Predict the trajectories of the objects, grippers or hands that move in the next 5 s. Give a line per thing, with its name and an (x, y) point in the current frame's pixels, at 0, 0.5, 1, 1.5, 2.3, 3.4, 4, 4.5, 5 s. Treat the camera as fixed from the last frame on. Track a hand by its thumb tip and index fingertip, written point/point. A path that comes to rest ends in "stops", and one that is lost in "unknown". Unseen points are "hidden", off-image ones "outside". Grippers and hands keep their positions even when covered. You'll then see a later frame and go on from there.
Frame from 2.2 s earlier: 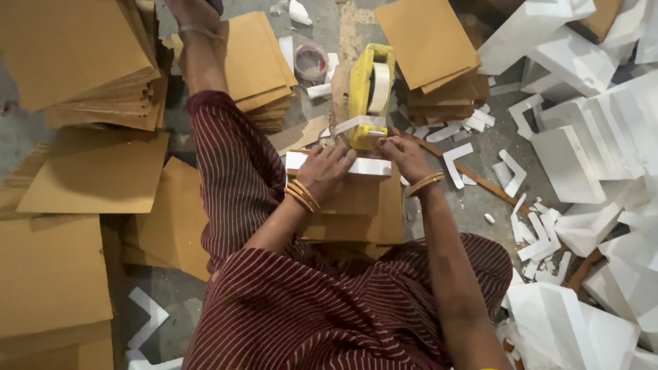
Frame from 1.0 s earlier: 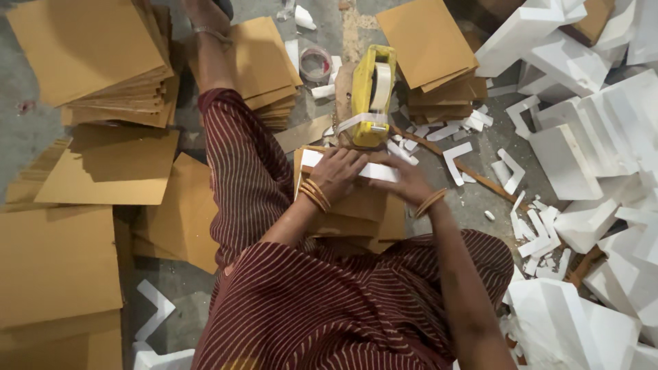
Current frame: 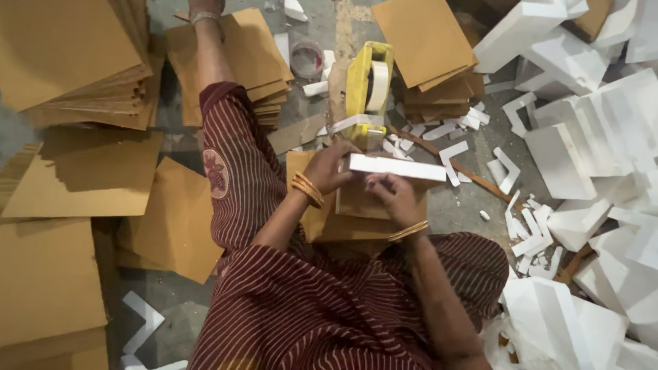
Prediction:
white foam corner piece lined with cardboard: (391, 182) (396, 180) (395, 185) (391, 189) (388, 195) (439, 182) hidden hidden hidden
white L-shaped foam piece: (545, 322) (545, 322) (545, 322) (545, 322) (545, 322) (545, 322) (545, 322) (534, 335) (472, 239)
left hand: (352, 174)/(357, 152) (369, 181)/(362, 158) (347, 185)/(360, 154) (346, 180)/(356, 161) (359, 187)/(355, 166) (327, 183)/(317, 159) (329, 195)/(323, 171) (343, 198)/(340, 163) (336, 179)/(339, 161)
right hand: (370, 185)/(369, 183) (365, 189)/(362, 185) (374, 150)/(377, 157) (372, 157)/(372, 155) (382, 197)/(390, 170) (450, 202)/(459, 189) (291, 356)/(271, 328) (541, 348)/(575, 343) (507, 276)/(533, 256)

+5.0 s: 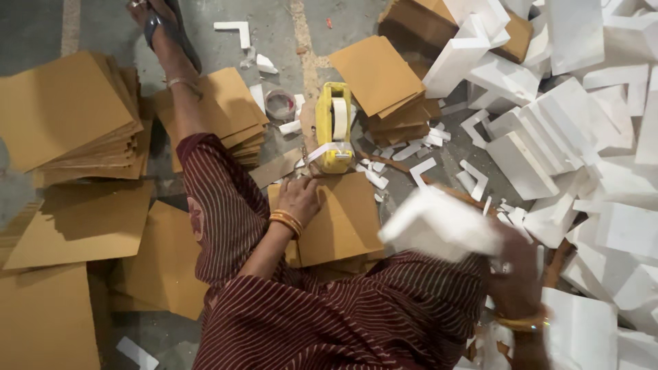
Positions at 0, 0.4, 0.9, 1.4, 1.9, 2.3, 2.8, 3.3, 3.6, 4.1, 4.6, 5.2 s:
white L-shaped foam piece: (440, 226) (344, 243) (340, 248) (419, 220) (329, 244) (338, 228) (338, 212) stops
brown cardboard sheet: (331, 218) (331, 218) (330, 206) (318, 212) (324, 206) (335, 199) (340, 183) (339, 184) (338, 185) (337, 186) (338, 184) hidden
bunch of brown cardboard sheets: (376, 76) (376, 76) (376, 76) (376, 76) (376, 76) (376, 76) (376, 76) (376, 76) (376, 76) (381, 63) (381, 65) (460, 134)
left hand: (316, 195)/(316, 178) (313, 191)/(315, 177) (312, 204)/(306, 191) (283, 207)/(279, 204) (315, 200)/(313, 193) (327, 226)/(327, 205) (330, 206)/(330, 177) (328, 204)/(318, 186) (332, 209)/(322, 192) (325, 206)/(326, 190) (330, 205)/(324, 189) (330, 211)/(321, 192)
right hand: (478, 255)/(495, 231) (363, 234)/(345, 210) (363, 232)/(342, 215) (436, 240)/(455, 219) (350, 232)/(334, 217) (350, 217)/(371, 179) (353, 213)/(371, 182) (359, 208)/(365, 185) (405, 147)/(405, 136) (402, 92)/(410, 91) (402, 89)/(415, 78) (456, 179)/(490, 159)

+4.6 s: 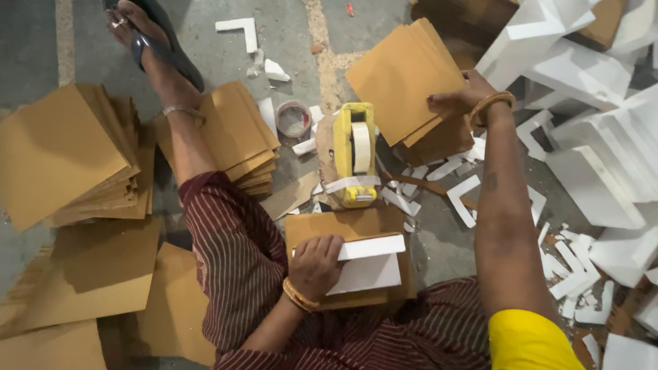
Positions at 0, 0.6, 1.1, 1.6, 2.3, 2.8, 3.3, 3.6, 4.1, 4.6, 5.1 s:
white L-shaped foam piece: (360, 262) (359, 259) (362, 268) (359, 261) (358, 248) (356, 235) (359, 238) (358, 235) (329, 228) (323, 230) (329, 226)
bunch of brown cardboard sheets: (406, 82) (515, 192) (465, 233) (458, 227) stops
creased brown cardboard sheet: hidden hidden hidden (472, 217) (376, 310) (347, 275) (355, 269) (353, 266) (334, 256) stops
left hand: (346, 254)/(339, 238) (347, 258)/(336, 238) (347, 265)/(335, 247) (350, 259)/(340, 239) (348, 247)/(340, 225) (351, 252)/(340, 229) (328, 250)/(341, 228) (338, 254)/(343, 228) (351, 244)/(339, 221) (340, 235)/(339, 219) (345, 226)/(346, 213)
right hand: (433, 100)/(450, 81) (501, 220)/(549, 202) (454, 245)/(464, 235) (479, 227)/(513, 213) (424, 312)/(410, 303) (367, 258)/(359, 246) (388, 254)/(432, 220) (365, 252)/(401, 209) (351, 238)/(370, 204) (379, 171)/(373, 168) (372, 240)/(370, 236)

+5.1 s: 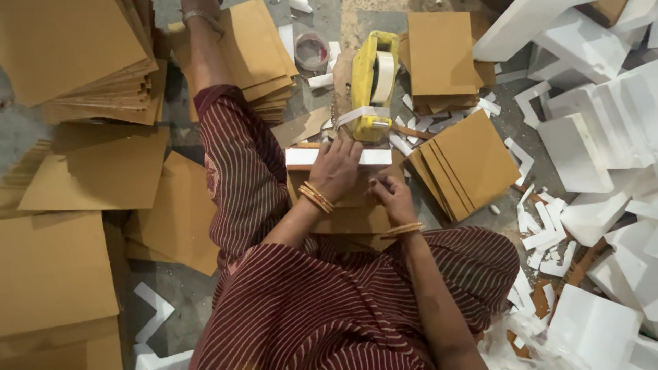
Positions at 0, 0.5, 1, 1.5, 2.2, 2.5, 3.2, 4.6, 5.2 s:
white L-shaped foam piece: (338, 157) (339, 159) (340, 159) (348, 165) (379, 167) (380, 161) (402, 168) (401, 174) (390, 150)
creased brown cardboard sheet: (344, 187) (344, 188) (343, 188) (347, 194) (370, 194) (373, 189) (394, 197) (387, 201) (382, 184)
left hand: (355, 158)/(357, 147) (353, 163)/(359, 148) (353, 164)/(360, 146) (361, 168)/(367, 158) (329, 169)/(340, 150) (334, 167)/(346, 147) (368, 175)/(364, 151) (355, 180)/(353, 159) (373, 180)/(353, 146)
right hand: (374, 182)/(372, 179) (384, 171)/(387, 160) (375, 140)/(368, 137) (389, 159)/(386, 153) (421, 135)/(414, 131) (381, 112)/(381, 114) (365, 185)/(361, 182) (379, 157)/(391, 150) (409, 178)/(426, 158)

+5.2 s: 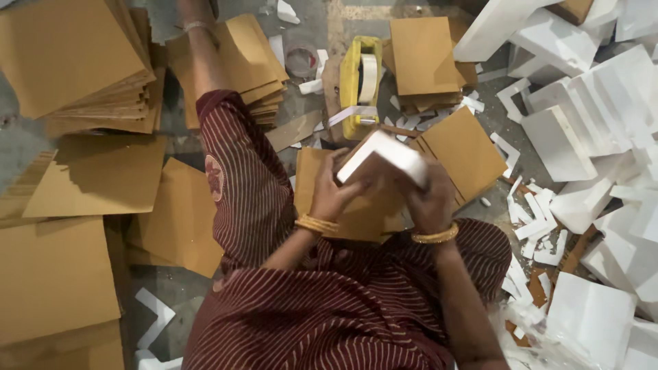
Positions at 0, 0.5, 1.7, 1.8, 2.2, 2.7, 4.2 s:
white L-shaped foam piece: (382, 154) (331, 166) (338, 169) (338, 168) (337, 168) (342, 169) (389, 168)
creased brown cardboard sheet: (376, 187) (343, 198) (341, 197) (341, 195) (341, 195) (344, 195) (365, 194)
left hand: (367, 183)/(347, 152) (343, 167)/(346, 150) (348, 171)/(350, 163) (349, 172)/(351, 162) (347, 172)/(351, 163) (351, 176)/(354, 168) (340, 165)/(349, 149)
right hand: (402, 180)/(418, 160) (392, 194)/(395, 180) (379, 182)/(382, 172) (384, 172)/(381, 160) (373, 148)/(366, 150) (375, 161)/(375, 158) (370, 173)/(366, 170)

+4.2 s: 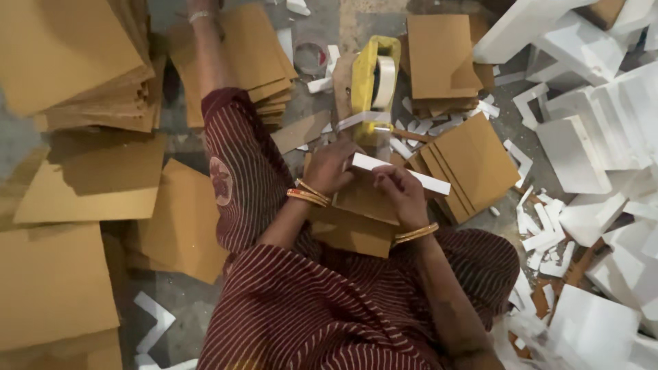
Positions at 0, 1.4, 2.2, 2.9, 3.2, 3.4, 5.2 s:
white L-shaped foam piece: (401, 175) (403, 169) (392, 175) (390, 190) (390, 189) (440, 181) hidden
creased brown cardboard sheet: (375, 200) (388, 198) (383, 204) (381, 219) (381, 215) (418, 208) hidden
white L-shaped foam piece: (594, 325) (594, 325) (594, 325) (594, 325) (594, 325) (594, 325) (392, 238)
left hand: (351, 170)/(360, 154) (359, 180)/(358, 161) (353, 181)/(354, 161) (381, 198)/(376, 153) (367, 199)/(360, 155) (358, 186)/(348, 155) (347, 187)/(350, 163)
right hand: (381, 179)/(376, 176) (379, 145)/(380, 155) (392, 158)/(402, 156) (413, 207)/(408, 184) (426, 209)/(424, 187) (460, 220)/(470, 205) (454, 246)/(456, 227)

